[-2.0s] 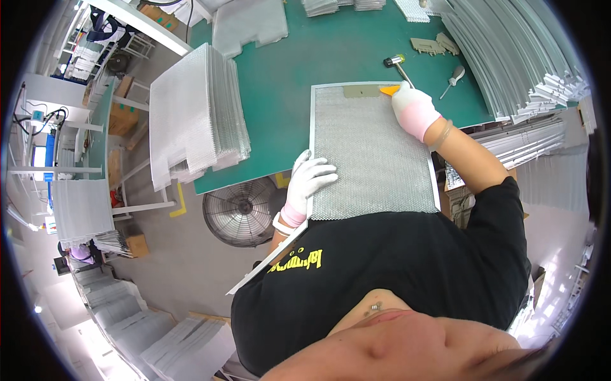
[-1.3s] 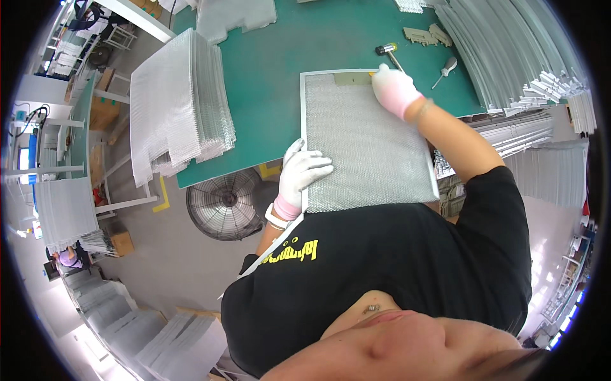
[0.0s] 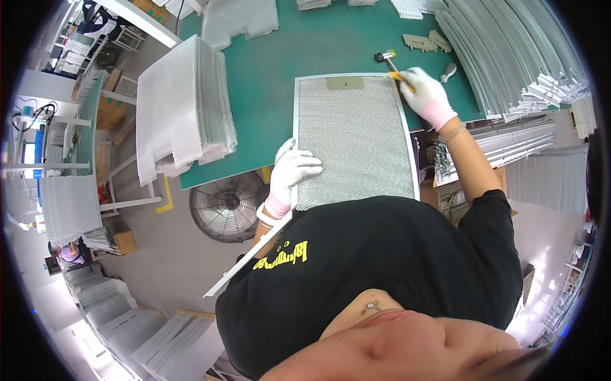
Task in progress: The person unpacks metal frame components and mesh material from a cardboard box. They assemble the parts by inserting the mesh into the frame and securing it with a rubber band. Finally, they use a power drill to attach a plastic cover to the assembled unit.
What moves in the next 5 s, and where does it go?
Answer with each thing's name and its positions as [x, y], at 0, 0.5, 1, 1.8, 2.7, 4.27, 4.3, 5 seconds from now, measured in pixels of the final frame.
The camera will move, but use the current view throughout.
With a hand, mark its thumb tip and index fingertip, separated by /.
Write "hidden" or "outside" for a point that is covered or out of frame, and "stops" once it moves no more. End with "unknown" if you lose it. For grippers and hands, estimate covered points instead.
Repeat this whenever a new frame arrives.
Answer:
metal-framed mesh filter panel: [351, 139] [355, 141] [352, 137] [339, 123] [271, 119] [305, 84] [305, 86] [277, 98]
yellow plastic scraper: [400, 79] [365, 77] [359, 73] [432, 71] [438, 81] stops
left hand: [313, 173]/[318, 172] [316, 176]/[323, 174] [316, 172]/[323, 170] [282, 145]/[285, 143] [207, 58]/[213, 39] [216, 82]/[206, 77] [217, 80]/[207, 75] [223, 90]/[215, 84]
right hand: [403, 84]/[401, 77] [370, 84]/[375, 82] [367, 74]/[370, 73] [428, 83]/[429, 66] [337, 179]/[342, 163] [399, 52]/[387, 34] [399, 54]/[390, 37] [341, 48]/[283, 39]

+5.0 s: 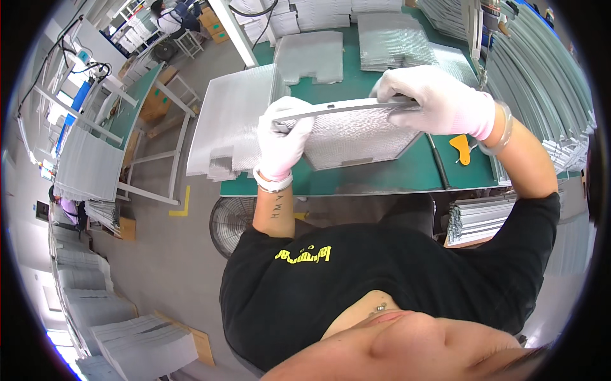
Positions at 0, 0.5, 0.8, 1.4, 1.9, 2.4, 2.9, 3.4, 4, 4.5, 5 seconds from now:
metal-framed mesh filter panel: [355, 134] [347, 130] [348, 126] [342, 125] [351, 128] [379, 92] [363, 117] [364, 116] [363, 115] [367, 121] [362, 116]
small black-handled mallet: [435, 152] [435, 152] [435, 152] [435, 152] [435, 152] [436, 147] [494, 139] [560, 130] [477, 148] [449, 163] [449, 163]
left hand: [313, 116]/[309, 110] [307, 107]/[274, 95] [308, 100]/[281, 90] [296, 100]/[280, 88] [296, 100]/[284, 91] [369, 78]/[374, 56] [443, 133]/[445, 97] [442, 125]/[438, 91] [441, 128]/[436, 91] [443, 136]/[435, 140] [442, 125]/[429, 129]
right hand: [407, 111]/[372, 94] [372, 104]/[333, 87] [372, 97]/[331, 80] [369, 96]/[329, 83] [348, 87]/[330, 76] [443, 163]/[446, 151] [498, 172]/[502, 150] [539, 162]/[556, 131] [483, 178]/[478, 146] outside outside

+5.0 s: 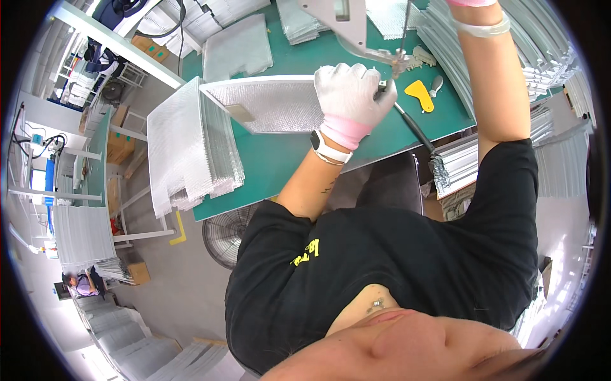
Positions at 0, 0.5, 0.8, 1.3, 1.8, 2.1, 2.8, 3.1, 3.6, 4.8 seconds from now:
metal-framed mesh filter panel: [289, 105] [289, 102] [282, 104] [283, 109] [284, 114] [313, 157] [341, 158] [360, 157] [418, 209] [418, 213]
power drill with gray screw feeder: [368, 14] [347, 8] [338, 19] [332, 46] [352, 6] [353, 10] [360, 9] [367, 22] [404, 96] [399, 129]
left hand: [386, 82]/[371, 92] [386, 85]/[378, 79] [385, 88]/[384, 78] [378, 89]/[377, 90] [384, 105]/[383, 93] [329, 222]/[330, 217] [306, 116]/[292, 108] [339, 105]/[326, 95] [408, 201]/[405, 190] [400, 200]/[406, 187]

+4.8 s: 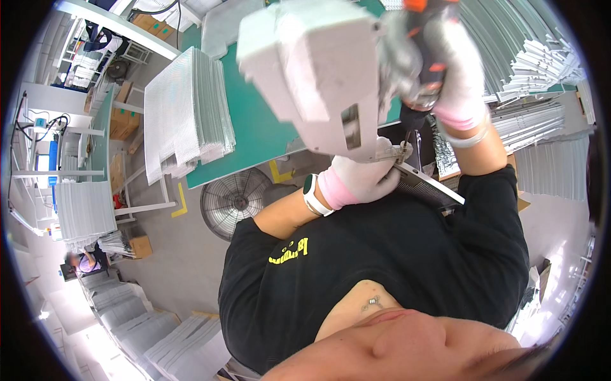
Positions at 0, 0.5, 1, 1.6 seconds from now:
metal-framed mesh filter panel: [411, 185] [435, 199] [402, 177] [460, 70]
power drill with gray screw feeder: [368, 71] [399, 91] [383, 17] hidden
left hand: [391, 169]/[398, 155] [394, 175]/[391, 157] [388, 166]/[390, 146] [447, 99]/[477, 74]
right hand: [455, 7]/outside [435, 47]/[366, 28] unknown

